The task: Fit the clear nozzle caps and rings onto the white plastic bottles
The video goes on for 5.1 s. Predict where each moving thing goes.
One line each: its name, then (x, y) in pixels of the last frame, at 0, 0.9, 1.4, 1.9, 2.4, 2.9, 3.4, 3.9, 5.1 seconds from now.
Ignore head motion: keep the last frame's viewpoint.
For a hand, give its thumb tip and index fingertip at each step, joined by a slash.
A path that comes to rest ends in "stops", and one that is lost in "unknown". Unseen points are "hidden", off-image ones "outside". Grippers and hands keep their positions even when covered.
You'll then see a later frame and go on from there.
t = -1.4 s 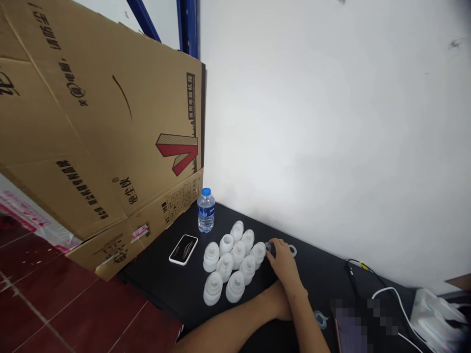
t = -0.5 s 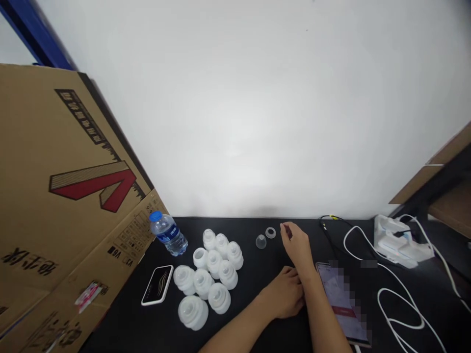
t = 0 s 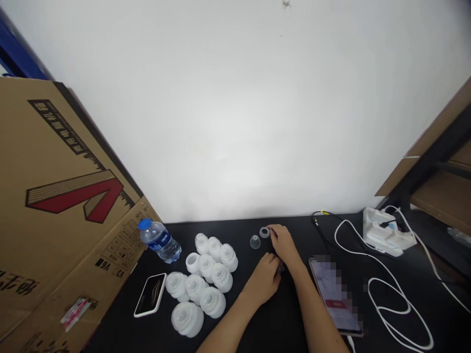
translucent screw ring: (264, 232) (267, 231) (259, 242) (257, 245) (261, 246) (263, 246) (266, 243) (271, 232) (267, 230)
clear nozzle teat: (280, 267) (259, 248) (255, 246) (254, 248) (261, 245) (268, 244) (273, 241) (279, 228) (272, 228)
left hand: (277, 272)/(286, 269) (261, 243)/(262, 244) (260, 241)/(259, 237) (260, 241)/(261, 246) (259, 242)/(258, 243) (262, 243)/(259, 247) (265, 242)/(260, 242) (258, 243)/(250, 231) (267, 263)/(271, 244)
right hand: (272, 230)/(265, 228) (268, 226)/(266, 231) (258, 239)/(261, 247) (257, 245)/(264, 249) (259, 237)/(261, 244) (259, 233)/(264, 244) (261, 229)/(265, 240) (275, 220)/(272, 229) (265, 227)/(265, 225)

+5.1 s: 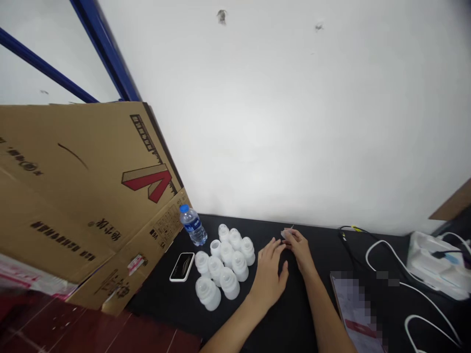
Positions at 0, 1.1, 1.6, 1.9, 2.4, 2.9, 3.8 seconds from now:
white plastic bottle: (216, 249) (212, 246) (284, 246) (292, 243) (285, 243) (279, 243) (282, 250)
left hand: (283, 264)/(288, 246) (207, 243)/(209, 239) (275, 243)/(273, 230) (293, 247)/(288, 233) (285, 248)/(281, 231) (281, 247)/(278, 232) (277, 239)/(286, 239)
right hand: (284, 230)/(284, 229) (288, 228)/(286, 228) (290, 227)/(284, 229) (288, 231)/(284, 233) (288, 228)/(285, 232) (296, 226)/(293, 229) (296, 228)/(287, 224)

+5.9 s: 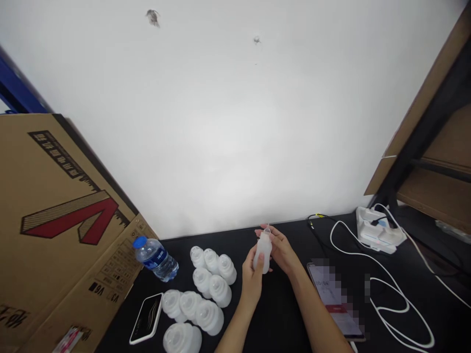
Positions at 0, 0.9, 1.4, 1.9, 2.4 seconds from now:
clear dome cap: hidden hidden hidden (263, 251) (270, 231)
translucent screw ring: (266, 235) (264, 236) (259, 236) (249, 234) (259, 237)
clear nozzle teat: (267, 228) (266, 229) (260, 228) (249, 227) (261, 230)
white plastic bottle: (262, 254) (262, 255) (256, 254) (251, 253) (256, 255)
left hand: (262, 252)/(261, 242) (259, 251)/(265, 246) (257, 251)/(255, 243) (246, 247)/(252, 245) (256, 247)/(257, 247)
right hand: (270, 233)/(263, 226) (267, 234)/(261, 226) (264, 232)/(260, 225) (256, 259)/(251, 249) (273, 227)/(272, 227)

